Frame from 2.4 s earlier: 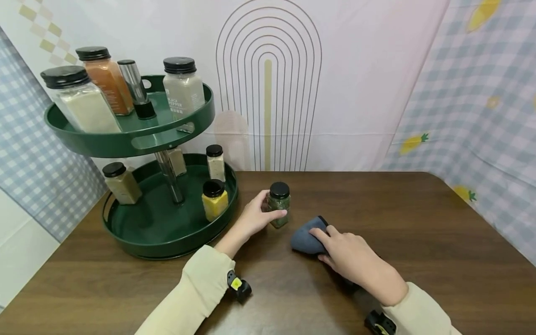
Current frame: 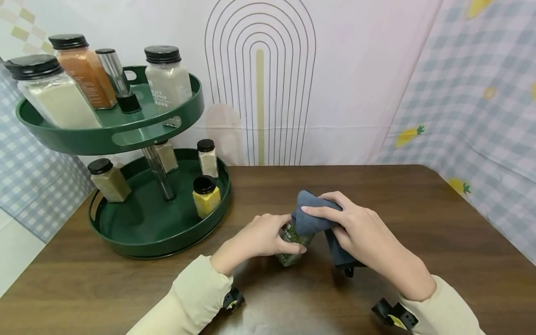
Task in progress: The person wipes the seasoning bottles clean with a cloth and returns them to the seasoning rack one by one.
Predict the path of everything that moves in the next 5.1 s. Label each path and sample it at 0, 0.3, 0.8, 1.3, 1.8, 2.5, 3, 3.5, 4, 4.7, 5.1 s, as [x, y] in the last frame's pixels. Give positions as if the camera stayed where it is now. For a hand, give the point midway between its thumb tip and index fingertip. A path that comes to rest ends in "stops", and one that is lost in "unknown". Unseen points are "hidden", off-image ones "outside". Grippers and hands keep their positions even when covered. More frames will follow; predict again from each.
blue-gray cloth: [318, 219] [323, 219] [333, 218] [337, 209] [326, 220] [337, 203] [323, 219] [342, 217] [328, 221] [318, 212] [319, 221]
right hand: [322, 215] [329, 214] [338, 215] [338, 204] [324, 212] [337, 200] [327, 213] [347, 214] [333, 215] [321, 210] [324, 223]

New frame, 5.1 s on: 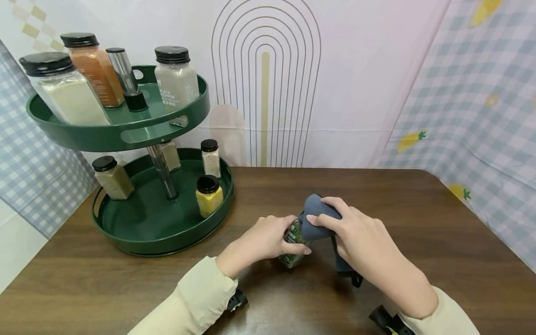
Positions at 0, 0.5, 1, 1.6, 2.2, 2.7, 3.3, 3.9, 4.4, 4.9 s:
green herb jar with black lid: [294, 241] [299, 240] [302, 240] [301, 242] [303, 240] [297, 239] [293, 237] [288, 236] [284, 230] [286, 234]
blue-gray cloth: [321, 222] [336, 229] [340, 205] [322, 218] [349, 211] [334, 227] [338, 230] [314, 233] [307, 247] [325, 257]
left hand: [307, 241] [306, 238] [308, 240] [307, 244] [309, 241] [307, 239] [298, 236] [293, 237] [289, 236] [289, 236]
right hand: [326, 225] [341, 229] [341, 205] [327, 213] [348, 208] [331, 218] [339, 223] [314, 225] [312, 241] [329, 249]

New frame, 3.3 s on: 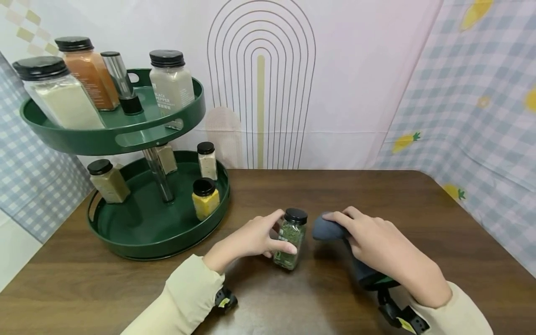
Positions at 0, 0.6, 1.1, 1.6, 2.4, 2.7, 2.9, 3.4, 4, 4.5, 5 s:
green herb jar with black lid: [290, 239] [284, 238] [280, 232] [282, 236] [288, 241] stops
blue-gray cloth: [334, 231] [310, 235] [303, 249] [322, 258] [315, 244] [319, 254] [327, 255] [315, 233] [328, 252] [305, 237] [319, 256]
right hand: [335, 225] [310, 227] [308, 242] [325, 251] [315, 236] [325, 246] [331, 243] [315, 226] [333, 240] [308, 233] [326, 247]

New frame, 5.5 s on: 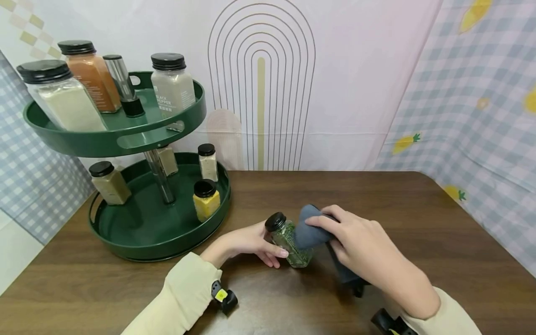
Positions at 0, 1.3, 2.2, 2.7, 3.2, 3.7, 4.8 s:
blue-gray cloth: [316, 233] [323, 248] [309, 241] [316, 264] [314, 232] [309, 241] [309, 236]
left hand: [291, 242] [292, 230] [293, 228] [289, 222] [291, 233] [292, 227] [293, 227]
right hand: [320, 230] [329, 243] [313, 240] [321, 256] [320, 228] [315, 239] [313, 233]

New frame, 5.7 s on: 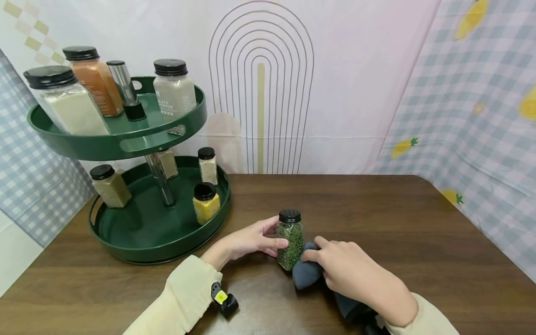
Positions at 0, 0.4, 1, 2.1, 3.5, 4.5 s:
blue-gray cloth: [309, 270] [320, 242] [313, 265] [304, 248] [307, 256] [311, 254]
right hand: [317, 265] [325, 238] [321, 257] [313, 253] [316, 256] [318, 251]

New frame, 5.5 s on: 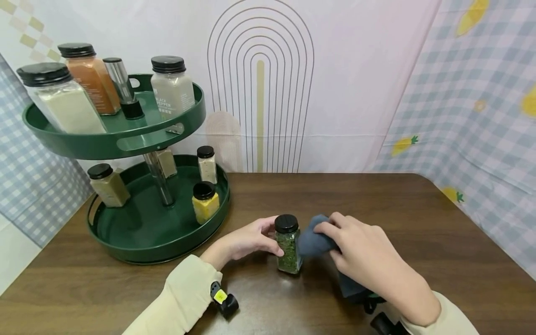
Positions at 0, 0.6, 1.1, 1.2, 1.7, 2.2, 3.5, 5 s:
blue-gray cloth: [319, 242] [302, 242] [304, 270] [307, 275] [309, 236] [307, 258] [308, 241] [319, 260]
right hand: [324, 240] [306, 244] [314, 268] [318, 271] [315, 237] [315, 257] [313, 241] [326, 251]

